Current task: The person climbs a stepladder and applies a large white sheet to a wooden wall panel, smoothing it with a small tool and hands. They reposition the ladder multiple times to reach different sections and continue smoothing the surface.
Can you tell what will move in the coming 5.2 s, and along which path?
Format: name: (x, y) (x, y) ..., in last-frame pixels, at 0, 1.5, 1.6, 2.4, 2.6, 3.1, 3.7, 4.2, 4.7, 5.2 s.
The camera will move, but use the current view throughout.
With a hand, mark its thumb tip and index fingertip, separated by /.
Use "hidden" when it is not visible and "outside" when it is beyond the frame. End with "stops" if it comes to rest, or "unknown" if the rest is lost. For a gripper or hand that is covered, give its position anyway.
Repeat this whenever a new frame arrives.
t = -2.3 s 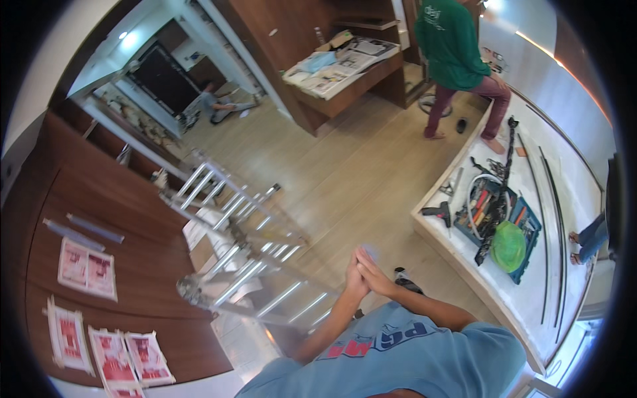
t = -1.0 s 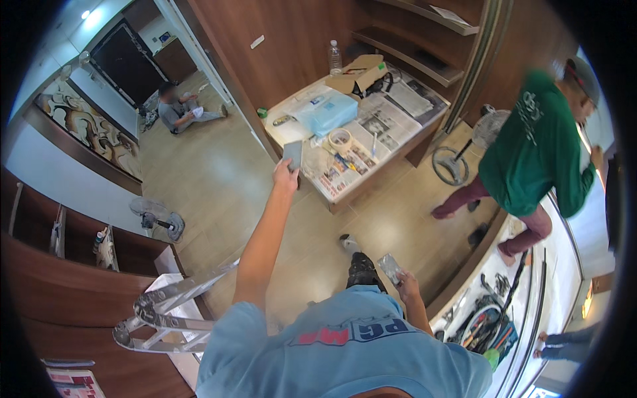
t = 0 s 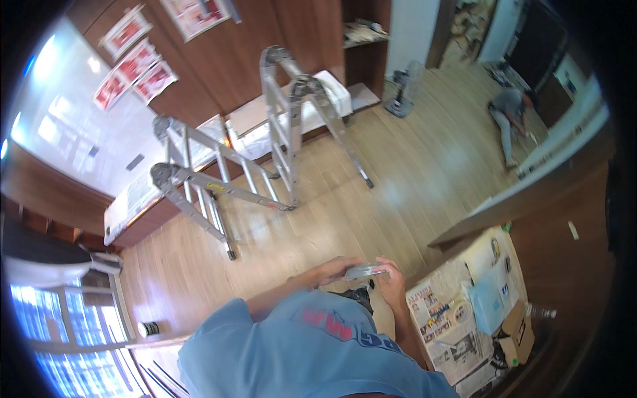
aluminium folding ladder: (254, 164) (254, 164) (254, 164) (243, 121) (241, 109) (264, 76) outside outside hidden hidden
flat grey scraper tool: (364, 271) (310, 84) (310, 85) (325, 104) (323, 108) (321, 118) (318, 13) outside hidden hidden
left hand: (359, 259)/(364, 268) (158, 165)/(156, 167) (159, 165)/(156, 167) (175, 196)/(176, 197) (188, 201)/(187, 206) (149, 117)/(149, 121) (145, 9)/(143, 8) unknown
right hand: (378, 273)/(376, 267) (309, 86)/(316, 92) (309, 88)/(317, 94) (326, 103)/(330, 105) (324, 109)/(327, 110) (323, 127)/(326, 128) (314, 17)/(322, 15) outside unknown

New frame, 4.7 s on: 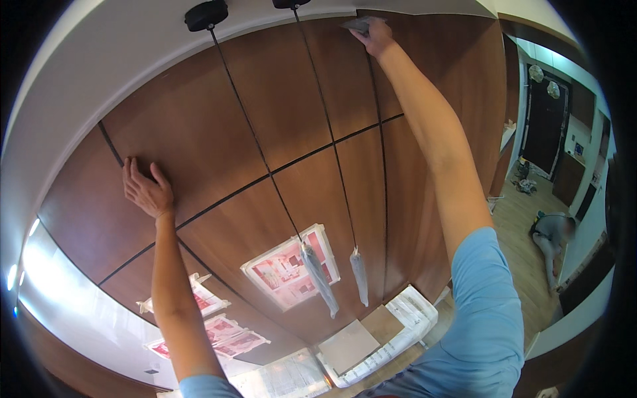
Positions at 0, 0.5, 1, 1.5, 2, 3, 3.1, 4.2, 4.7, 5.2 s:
flat grey scraper tool: (358, 25) (352, 8) (287, 21) (357, 14) (329, 13) (363, 10) (357, 7) (352, 18) (299, 16) (443, 185)
right hand: (367, 18)/(364, 15) outside outside (370, 8)/(366, 5) outside outside outside (358, 9)/(352, 4) (313, 6)/(300, 2) (452, 191)/(448, 184)

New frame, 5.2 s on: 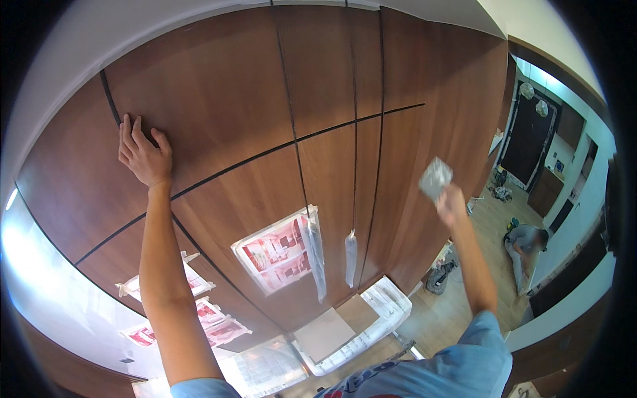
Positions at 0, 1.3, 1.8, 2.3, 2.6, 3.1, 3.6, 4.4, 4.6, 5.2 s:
flat grey scraper tool: (435, 178) (220, 154) hidden hidden hidden hidden hidden (112, 76) (99, 81) (60, 102)
left hand: (153, 127)/(138, 115) (126, 208)/(113, 168) (118, 201)/(111, 153) (116, 202)/(112, 154) (117, 200)/(112, 152) (117, 201)/(111, 153) (118, 205)/(111, 154) (128, 198)/(116, 155) stops
right hand: (443, 185)/(440, 178) (228, 157)/(216, 152) (304, 7)/(308, 2) outside (163, 13)/(177, 11) (302, 1)/(309, 1) outside (100, 74)/(123, 52) (95, 51)/(122, 33) (70, 91)/(90, 66)

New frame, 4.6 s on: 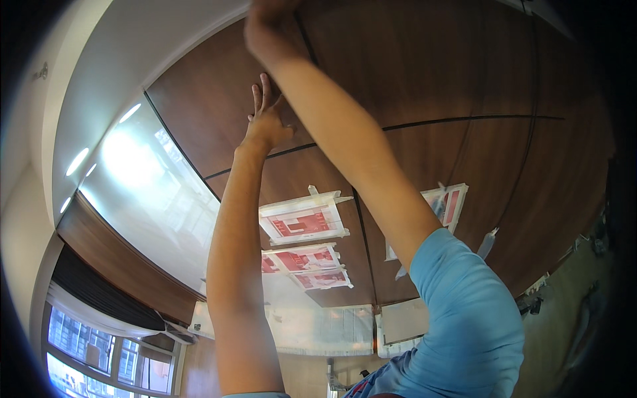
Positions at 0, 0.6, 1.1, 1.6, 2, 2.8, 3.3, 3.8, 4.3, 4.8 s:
flat grey scraper tool: (285, 10) (230, 20) (244, 8) outside (381, 113) (477, 316) (513, 344) (516, 344) (522, 349) (496, 268)
plastic-wrapped pendant lamp: (438, 209) (438, 209) (438, 209) (438, 209) (438, 209) (438, 209) (438, 209) (438, 209) (466, 240) (457, 234)
left hand: (293, 127)/(288, 86) (291, 126)/(287, 87) (285, 129)/(287, 82) (294, 125)/(290, 87) (290, 128)/(286, 85) (339, 28)/(300, 3) (417, 21)/outside (420, 30)/outside (459, 220)/(448, 201) (462, 227)/(455, 228)
right hand: outside (246, 11)/outside outside outside outside (478, 326)/(476, 309) (511, 355)/(518, 335) (514, 355)/(520, 337) (517, 361)/(526, 342) (504, 262)/(501, 255)

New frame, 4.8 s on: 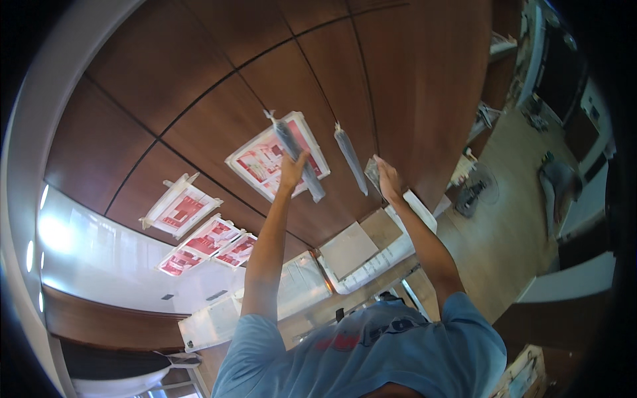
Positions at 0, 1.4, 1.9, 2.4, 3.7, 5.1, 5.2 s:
aluminium folding ladder: (408, 294) (408, 294) (349, 320) (345, 329) (357, 326) (380, 366) (375, 355)
flat grey scraper tool: (374, 173) (368, 188) (422, 254) (410, 260) (423, 252) (431, 254) (446, 255)
plastic-wrapped pendant lamp: (298, 159) (302, 179) stops
left hand: (307, 150)/(305, 155) (307, 202)/(289, 191) (325, 346)/(324, 350) (340, 364)/(331, 372) (325, 384)/(322, 385) (314, 383)/(314, 378) (313, 383)/(314, 378)
right hand: (377, 164)/(377, 158) (368, 179)/(369, 173) (414, 261)/(420, 258) (409, 274)/(409, 251) (417, 260)/(427, 248) (423, 264)/(429, 246) (438, 263)/(440, 250)

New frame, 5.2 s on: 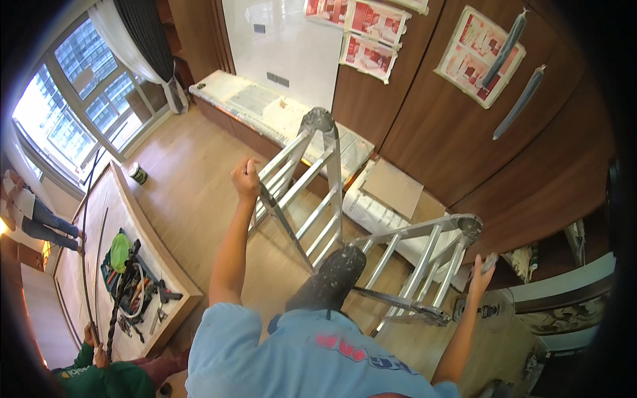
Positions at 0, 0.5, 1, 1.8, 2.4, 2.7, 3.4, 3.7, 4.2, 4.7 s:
aluminium folding ladder: (338, 234) (337, 235) (308, 227) (238, 177) (232, 140) (225, 134) (214, 133) (221, 143) (243, 159) (238, 140)
flat grey scraper tool: (489, 264) (459, 296) (439, 301) (350, 259) (309, 207) (306, 193) (305, 194) (323, 264) (342, 311) (362, 249)
left hand: (251, 160)/(258, 163) (249, 162)/(257, 166) (216, 151)/(224, 161) (166, 116)/(172, 122) (158, 104)/(161, 109) (159, 99)/(162, 103) (182, 106)/(175, 98) (242, 145)/(249, 129) (248, 139)/(254, 141) (248, 147)/(251, 150)
right hand: (479, 257)/(486, 256) (458, 290)/(448, 291) (437, 294)/(429, 295) (353, 247)/(350, 250) (299, 198)/(304, 204) (296, 184)/(300, 191) (292, 183)/(315, 195) (317, 247)/(338, 265) (351, 306)/(350, 304) (360, 247)/(369, 244)

